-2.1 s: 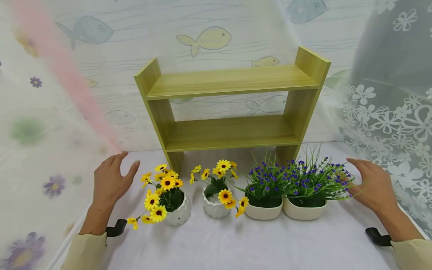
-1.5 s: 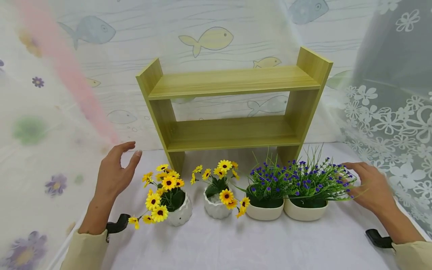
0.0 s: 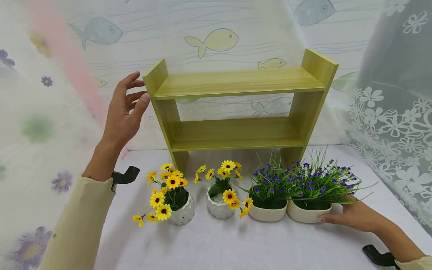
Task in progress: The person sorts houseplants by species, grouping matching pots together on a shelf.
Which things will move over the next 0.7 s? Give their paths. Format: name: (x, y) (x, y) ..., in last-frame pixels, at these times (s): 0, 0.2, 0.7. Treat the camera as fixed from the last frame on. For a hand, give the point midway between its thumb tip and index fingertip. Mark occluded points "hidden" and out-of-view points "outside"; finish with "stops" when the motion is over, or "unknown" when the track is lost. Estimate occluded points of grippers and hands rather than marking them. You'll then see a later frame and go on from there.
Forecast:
left hand: (144, 85) (148, 80) (152, 81)

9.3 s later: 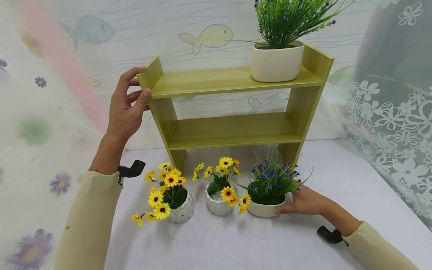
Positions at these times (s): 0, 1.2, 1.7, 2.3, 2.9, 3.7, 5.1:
smaller purple-flowered plant in cream oval pot: (268, 195) (271, 191) (276, 180) (269, 155) (252, 127) (232, 94) (196, 57)
right hand: (272, 189) (274, 190) (279, 182) (271, 159) (257, 128) (239, 99) (205, 62)

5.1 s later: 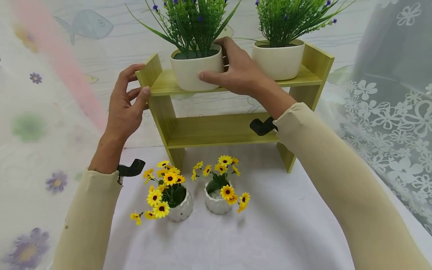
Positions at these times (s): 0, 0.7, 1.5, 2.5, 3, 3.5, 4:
right hand: (206, 59) (201, 61) (212, 57) (241, 126) (242, 157) (236, 185) (224, 194)

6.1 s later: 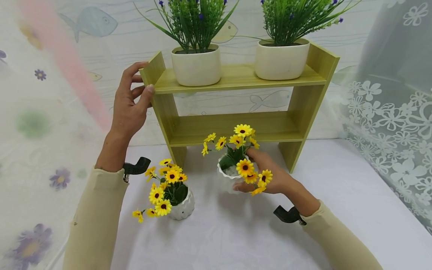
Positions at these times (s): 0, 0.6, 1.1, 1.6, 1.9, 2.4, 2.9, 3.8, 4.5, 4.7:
sparser yellow daisies in white ribbed pot: (236, 165) (247, 140) (259, 124) (267, 114) stops
right hand: (232, 172) (244, 148) (253, 130) (263, 122) (264, 121) (265, 122) (265, 121) (268, 128) (246, 156) (229, 166)

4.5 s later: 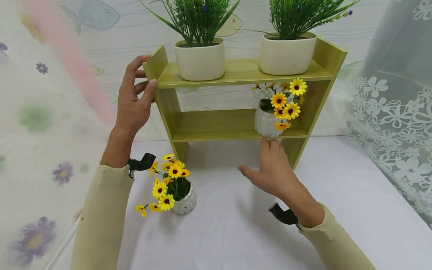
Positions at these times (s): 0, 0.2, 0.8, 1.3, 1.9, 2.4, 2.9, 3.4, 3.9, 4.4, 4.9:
fuller yellow daisies in white ribbed pot: (179, 189) (179, 189) (179, 189) (179, 189) (178, 189) (178, 188) (177, 187) (179, 178) (187, 163) (193, 147) (198, 129)
right hand: (249, 153) (232, 163) (206, 183) (190, 190) (177, 193) (176, 192) (178, 191) (180, 183) (184, 167) (191, 152) (198, 133)

